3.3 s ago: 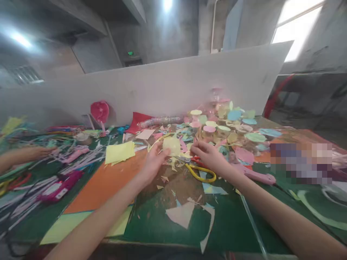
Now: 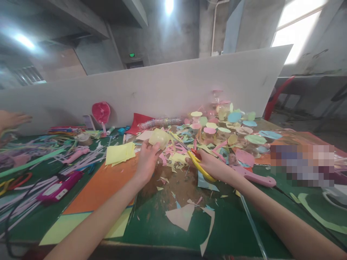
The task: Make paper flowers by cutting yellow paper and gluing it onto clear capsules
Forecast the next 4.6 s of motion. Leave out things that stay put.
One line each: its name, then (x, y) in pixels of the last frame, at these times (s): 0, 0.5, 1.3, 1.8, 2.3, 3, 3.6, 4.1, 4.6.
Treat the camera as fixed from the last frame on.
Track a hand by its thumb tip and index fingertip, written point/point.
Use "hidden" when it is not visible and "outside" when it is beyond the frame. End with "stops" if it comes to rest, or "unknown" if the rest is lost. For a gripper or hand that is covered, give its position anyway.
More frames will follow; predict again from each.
clear capsule with yellow paper: (159, 139) (156, 138) (161, 139) (165, 142) (166, 142) (168, 143) (169, 146) (165, 144) (165, 143)
light blue paper scrap: (206, 183) (185, 211) stops
left hand: (159, 142)/(155, 138) (155, 140)/(151, 139) (160, 142)/(156, 139) (164, 145)/(162, 140) (165, 146)/(163, 141) (165, 145)/(163, 143) (167, 147)/(167, 140) (162, 144)/(162, 138) (163, 144)/(161, 139)
right hand: (186, 161)/(195, 162) (193, 142)/(192, 167) (190, 154)/(197, 169) (183, 165)/(193, 168) (183, 162)/(194, 170) (183, 163)/(195, 168) stops

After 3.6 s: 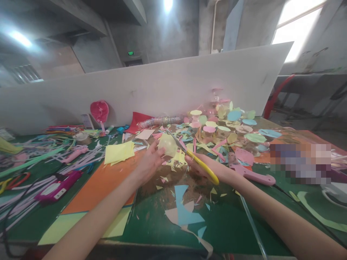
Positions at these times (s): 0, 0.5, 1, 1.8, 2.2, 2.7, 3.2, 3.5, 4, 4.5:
left hand: (166, 146)/(166, 139) (161, 143)/(161, 137) (162, 143)/(160, 138) (163, 144)/(160, 139) (165, 145)/(162, 140) (163, 146)/(162, 138) (164, 145)/(164, 138) (162, 144)/(163, 137) (159, 142)/(158, 137) (164, 145)/(162, 139)
right hand: (183, 162)/(194, 167) (183, 160)/(196, 167) (182, 160)/(194, 166) (182, 161)/(194, 166) (183, 160)/(195, 167) (185, 163)/(196, 166) (184, 159)/(197, 166) (184, 159)/(201, 165) (185, 159)/(196, 166) (184, 161)/(196, 166)

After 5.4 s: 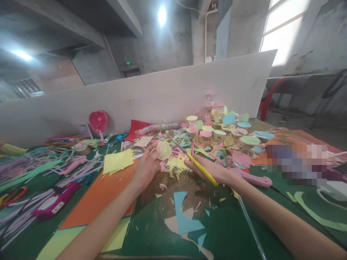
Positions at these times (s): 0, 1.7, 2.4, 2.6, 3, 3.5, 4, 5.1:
right hand: (182, 165)/(192, 168) (184, 163)/(193, 165) (182, 167)/(193, 171) (183, 167)/(197, 171) (185, 162)/(199, 169) (182, 166)/(193, 169) (182, 168)/(193, 171) (183, 167)/(199, 171)

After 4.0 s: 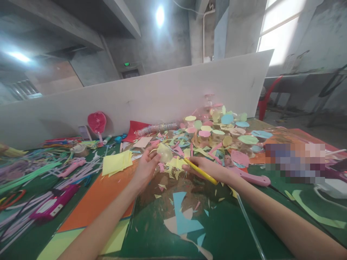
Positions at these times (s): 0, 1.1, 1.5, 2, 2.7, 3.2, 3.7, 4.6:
right hand: (180, 169)/(192, 172) (182, 168)/(198, 171) (181, 167)/(199, 169) (181, 165)/(200, 168) (182, 161)/(197, 170) (182, 164)/(192, 167) (180, 168)/(191, 171) (182, 167)/(195, 171)

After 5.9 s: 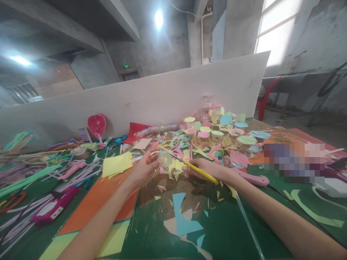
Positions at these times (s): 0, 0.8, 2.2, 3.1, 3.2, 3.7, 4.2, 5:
clear capsule with yellow paper: (165, 159) (164, 161) (165, 170) stops
left hand: (161, 160)/(160, 150) (160, 160)/(158, 150) (163, 160)/(161, 150) (165, 160)/(165, 162) (164, 160)/(165, 163) (161, 158)/(162, 162) (162, 158)/(162, 163) (157, 155)/(158, 156)
right hand: (182, 170)/(195, 173) (183, 172)/(197, 173) (188, 167)/(196, 160) (189, 170)/(193, 163) (189, 170)/(193, 163) (188, 170)/(192, 163) (188, 171)/(193, 162) (189, 169)/(196, 160)

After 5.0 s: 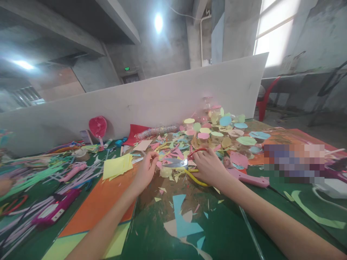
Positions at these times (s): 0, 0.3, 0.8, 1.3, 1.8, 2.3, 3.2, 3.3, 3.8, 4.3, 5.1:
clear capsule with yellow paper: (165, 172) (165, 172) (165, 172) (165, 172) (162, 162) (160, 158) (175, 173) (173, 176) (171, 182) (173, 181) (170, 175)
scissors with yellow and red handles: (190, 168) (191, 167) (191, 165) (191, 163) (191, 163) (192, 169) (188, 193) stops
left hand: (157, 157)/(158, 157) (154, 158)/(158, 157) (159, 162)/(158, 166) (159, 160)/(160, 157) (162, 160)/(162, 156) (160, 158)/(155, 154) (177, 174)/(176, 167) (178, 175)/(177, 168) (180, 181)/(177, 165) (180, 182)/(179, 169) (175, 174)/(173, 165)
right hand: (189, 171)/(196, 161) (190, 169)/(196, 160) (190, 167)/(197, 160) (190, 163)/(198, 158) (190, 164)/(197, 159) (192, 170)/(199, 166) (178, 172)/(175, 164) (177, 174)/(174, 167) (185, 173)/(179, 176) (187, 174)/(180, 176) (256, 184)/(249, 180)

